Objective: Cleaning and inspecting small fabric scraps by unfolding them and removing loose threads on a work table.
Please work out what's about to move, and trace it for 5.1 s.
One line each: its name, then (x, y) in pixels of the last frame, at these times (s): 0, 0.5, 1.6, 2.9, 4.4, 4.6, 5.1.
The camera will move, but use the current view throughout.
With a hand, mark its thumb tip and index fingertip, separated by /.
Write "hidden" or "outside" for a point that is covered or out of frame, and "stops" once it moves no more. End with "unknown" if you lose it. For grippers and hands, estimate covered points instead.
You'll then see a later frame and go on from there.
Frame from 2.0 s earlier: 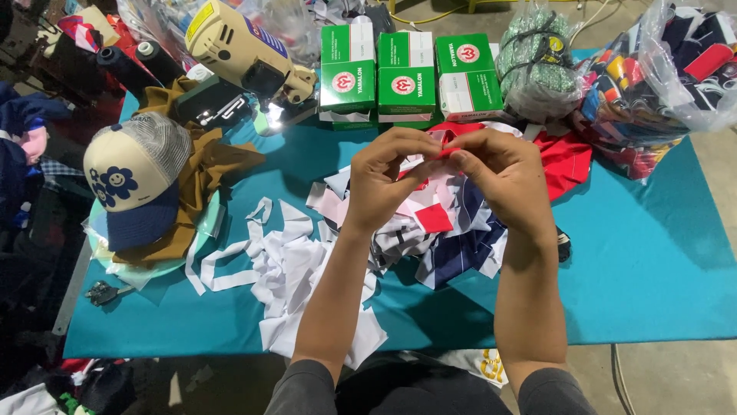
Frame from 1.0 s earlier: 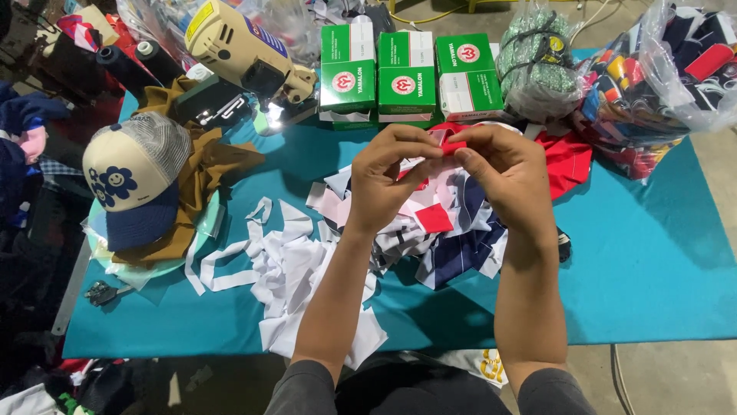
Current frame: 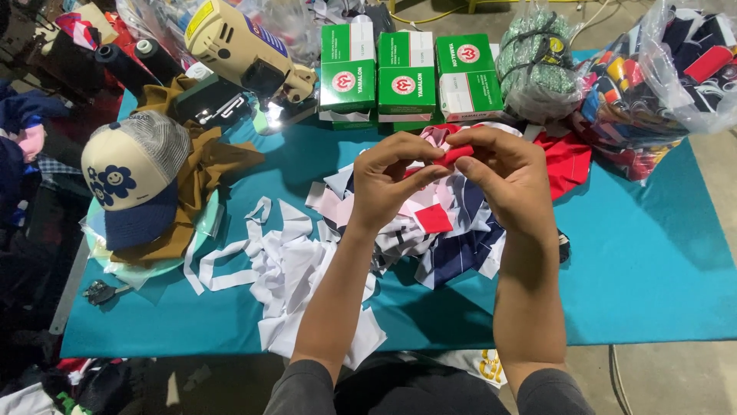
left hand: (444, 175)/(444, 151) (439, 165)/(443, 142) (446, 169)/(449, 137) (439, 176)/(439, 150) (438, 162)/(439, 141) (439, 167)/(443, 147) (442, 166)/(448, 143)
right hand: (452, 159)/(449, 137) (456, 146)/(447, 132) (451, 154)/(453, 136) (449, 161)/(442, 143) (453, 151)/(462, 136) (456, 157)/(466, 131) (456, 164)/(463, 139)

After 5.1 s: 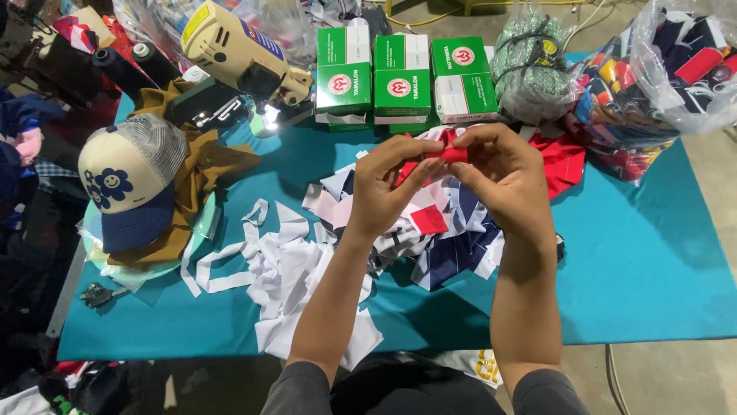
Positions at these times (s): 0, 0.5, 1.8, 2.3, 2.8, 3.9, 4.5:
red and pink fabric strip: (448, 156) (451, 156) (445, 157) (448, 155) (450, 158) (466, 158) (592, 157)
left hand: (434, 166)/(440, 144) (437, 169)/(442, 146) (438, 172)/(439, 149) (439, 169)/(442, 142) (436, 168)/(438, 147) (467, 180)/(448, 116) (196, 181)/(208, 166)
right hand: (448, 165)/(455, 140) (449, 166)/(455, 133) (444, 161)/(446, 139) (448, 160)/(453, 133) (448, 169)/(450, 137) (475, 149)/(474, 131) (716, 126)/(728, 112)

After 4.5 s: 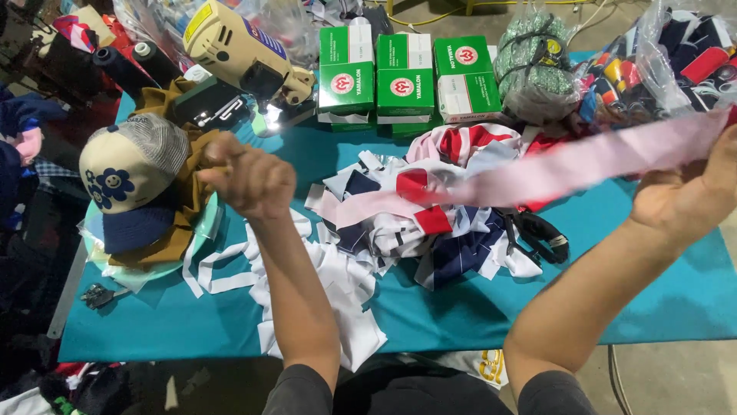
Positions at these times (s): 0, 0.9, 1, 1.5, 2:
red and pink fabric strip: (599, 158) (451, 158) (438, 147) (385, 127) (405, 126)
left hand: (201, 178)/(214, 163) (451, 174)/(452, 148) (438, 155)/(435, 129) (247, 117)/(250, 108) (243, 120)/(241, 113)
right hand: (727, 128)/outside (441, 173)/(454, 123) (429, 183)/(436, 180) (521, 146)/(525, 165) (557, 132)/(574, 153)

